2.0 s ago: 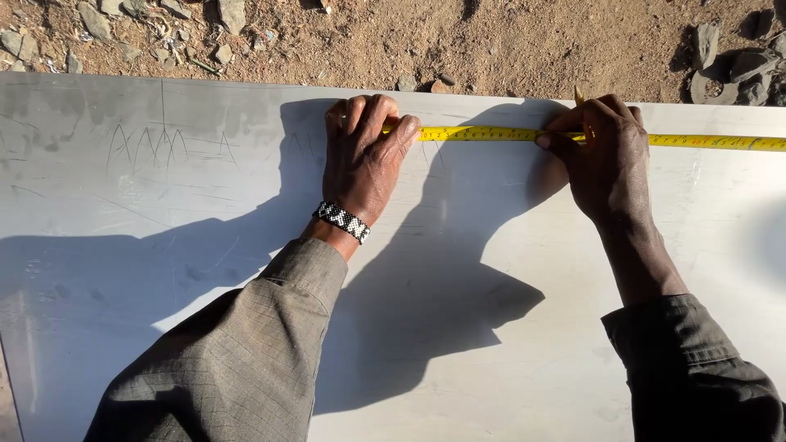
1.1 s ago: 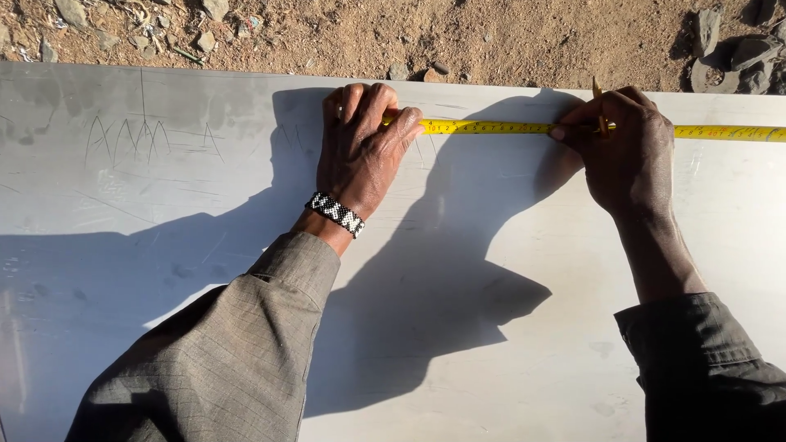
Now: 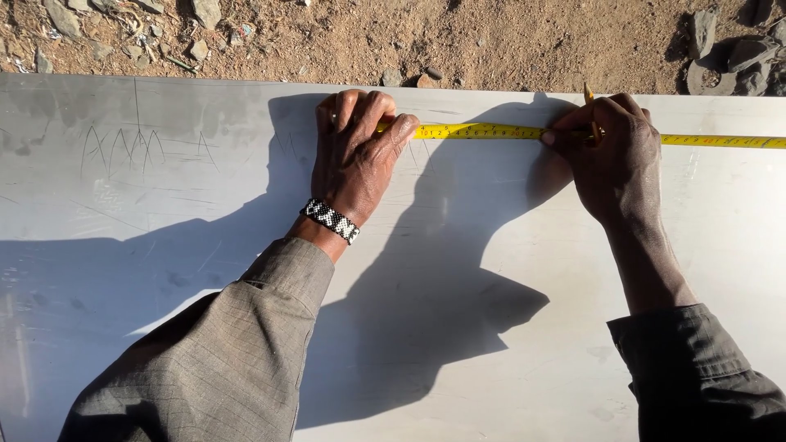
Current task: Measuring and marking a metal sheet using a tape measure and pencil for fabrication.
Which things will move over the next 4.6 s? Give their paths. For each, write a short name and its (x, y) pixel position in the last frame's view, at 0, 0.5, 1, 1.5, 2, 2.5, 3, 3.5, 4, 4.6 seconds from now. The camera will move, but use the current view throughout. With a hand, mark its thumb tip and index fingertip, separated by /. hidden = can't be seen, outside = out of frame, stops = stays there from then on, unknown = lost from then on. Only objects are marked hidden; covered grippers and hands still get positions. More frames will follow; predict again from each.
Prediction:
yellow tape measure: (531, 133) (531, 133) (561, 130) (545, 129) (534, 129) (531, 130) (534, 129) (616, 130) (616, 128) (561, 127)
orange pencil: (592, 113) (593, 113) (633, 118) (548, 102) (537, 101) (536, 102) (536, 101) (534, 101) (533, 100) (597, 108)
left hand: (392, 127)/(403, 132) (389, 125)/(405, 130) (389, 125)/(408, 128) (390, 124)/(414, 124) (386, 126)/(414, 125) (388, 125)/(412, 126) (397, 126)/(411, 130) (425, 124)/(454, 122) (453, 121)/(465, 123) (465, 117)/(467, 126)
right hand: (548, 138)/(559, 129) (550, 138)/(558, 129) (575, 154)/(618, 99) (503, 133)/(529, 104) (496, 138)/(519, 107) (496, 137)/(520, 108) (495, 136)/(516, 109) (494, 138)/(515, 108) (493, 135)/(517, 105) (646, 85)/(585, 97)

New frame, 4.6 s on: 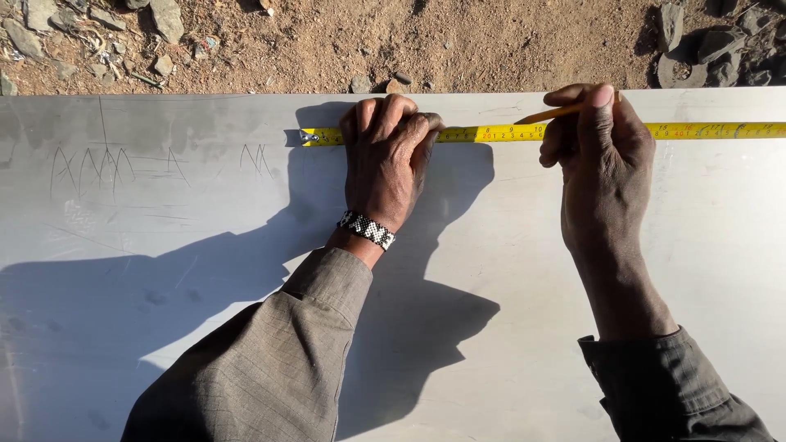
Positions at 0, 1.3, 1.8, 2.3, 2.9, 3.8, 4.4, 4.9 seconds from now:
yellow tape measure: (531, 131) (552, 133) (540, 133) (548, 131) (544, 131) (507, 135) (543, 131) (544, 130)
orange pencil: (562, 112) (487, 150) (464, 169) (494, 144) (488, 145) (552, 146) (537, 162) (536, 161)
right hand: (607, 88)/(551, 101) (478, 140)/(468, 141) (451, 165)/(450, 185) (473, 138)/(463, 136) (472, 142)/(462, 140) (528, 140)/(517, 137) (516, 151)/(520, 160) (510, 151)/(515, 155)

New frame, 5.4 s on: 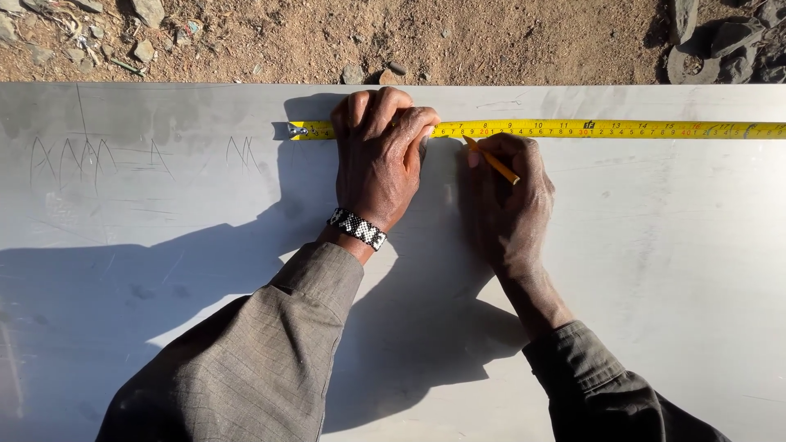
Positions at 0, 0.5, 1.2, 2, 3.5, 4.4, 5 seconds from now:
orange pencil: (494, 162) (469, 174) (477, 173) (481, 174) (585, 89) (601, 94) (593, 92)
left hand: (428, 124)/(429, 123) (431, 125)/(431, 125) (407, 133)/(428, 135) (424, 123)/(432, 133) (425, 125)/(435, 133) (441, 130)/(441, 130) (443, 127)/(439, 131)
right hand: (477, 152)/(487, 147) (454, 159)/(449, 157) (465, 162)/(452, 150) (471, 176)/(479, 163) (544, 135)/(562, 121) (550, 132)/(571, 124) (543, 128)/(570, 122)

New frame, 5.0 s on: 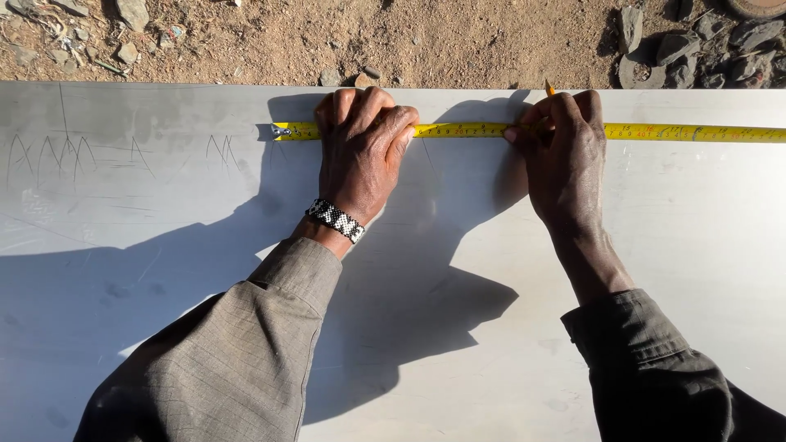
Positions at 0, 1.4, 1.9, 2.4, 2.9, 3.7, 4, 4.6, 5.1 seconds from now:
yellow tape measure: (497, 130) (527, 126) (561, 126) (555, 126) (558, 126) (565, 126) stops
orange pencil: (550, 92) (569, 108) (523, 136) (515, 140) (519, 135) (528, 139) (527, 142) (531, 140) (520, 146)
left hand: (413, 124)/(408, 127) (454, 120)/(455, 123) stops
right hand: (508, 126)/(531, 120) (521, 127)/(551, 100) (514, 120)/(497, 126) (501, 127)/(490, 131) (508, 127)/(491, 129) (517, 131)/(503, 133) (516, 132)/(500, 134) (524, 132)/(505, 132) (509, 147)/(495, 174)

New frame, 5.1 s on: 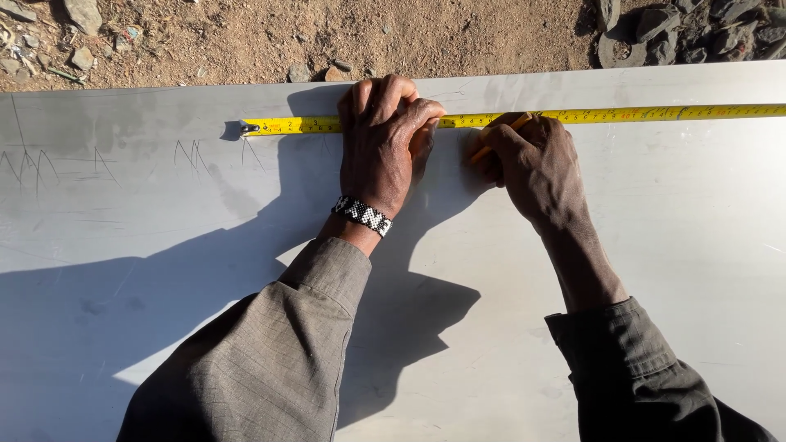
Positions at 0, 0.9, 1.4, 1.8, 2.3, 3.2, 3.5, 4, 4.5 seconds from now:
yellow tape measure: (548, 117) (492, 119) (493, 119) (492, 119) (493, 119) (544, 117) (548, 116) (591, 118) (596, 117)
orange pencil: (501, 138) (532, 127) (529, 133) (528, 133) (529, 132) (635, 63) (608, 87) (655, 84) (662, 89)
left hand: (430, 114)/(435, 121) (432, 112)/(436, 121) (436, 115)/(436, 120) (436, 113)/(438, 121) (438, 113)/(438, 120) (433, 116)/(441, 121) (444, 119)/(450, 123) (454, 127)/(473, 126) (474, 125)/(475, 130)
right hand: (490, 140)/(477, 168) (512, 126)/(499, 133) (515, 127)/(499, 126) (514, 127)/(496, 125) (516, 125)/(497, 123) (603, 112)/(604, 78) (585, 111)/(585, 106) (626, 111)/(630, 102) (632, 111)/(635, 103)

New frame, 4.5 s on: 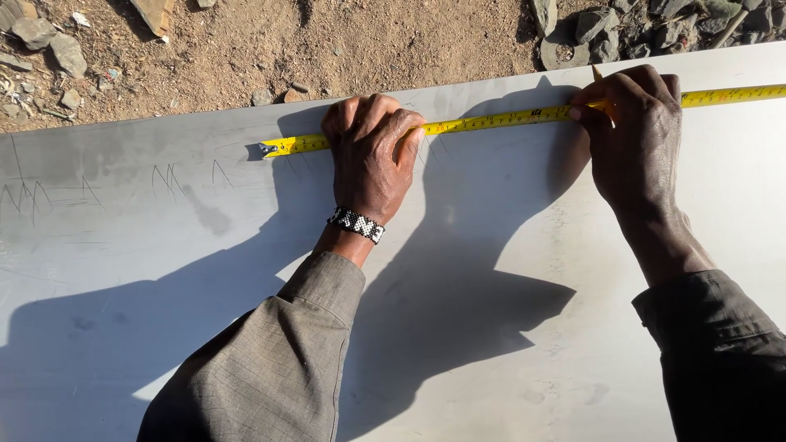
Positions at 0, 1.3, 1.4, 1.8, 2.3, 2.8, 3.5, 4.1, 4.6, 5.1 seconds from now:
yellow tape measure: (536, 114) (524, 113) (506, 116) (498, 117) (498, 116) (515, 114) (519, 113) (521, 113) (519, 115) (547, 109)
orange pencil: (601, 83) (590, 105) (555, 116) (534, 122) (533, 124) (561, 115) (563, 117) (563, 117) (561, 120) (664, 97)
left hand: (418, 129)/(417, 134) (409, 130)/(417, 132) (417, 123)/(415, 127) (420, 121)/(415, 127) (420, 120)/(415, 126) (416, 121)/(416, 133) (419, 123)/(419, 130) (425, 120)/(418, 130) (474, 120)/(493, 115) (490, 111)/(498, 115)
right hand: (577, 107)/(577, 99) (566, 98)/(538, 112) (531, 100)/(519, 127) (516, 126)/(509, 118) (515, 126)/(504, 122) (533, 120)/(523, 134) (542, 111)/(538, 107) (543, 112)/(540, 105) (542, 113)/(542, 110) (635, 97)/(619, 102)

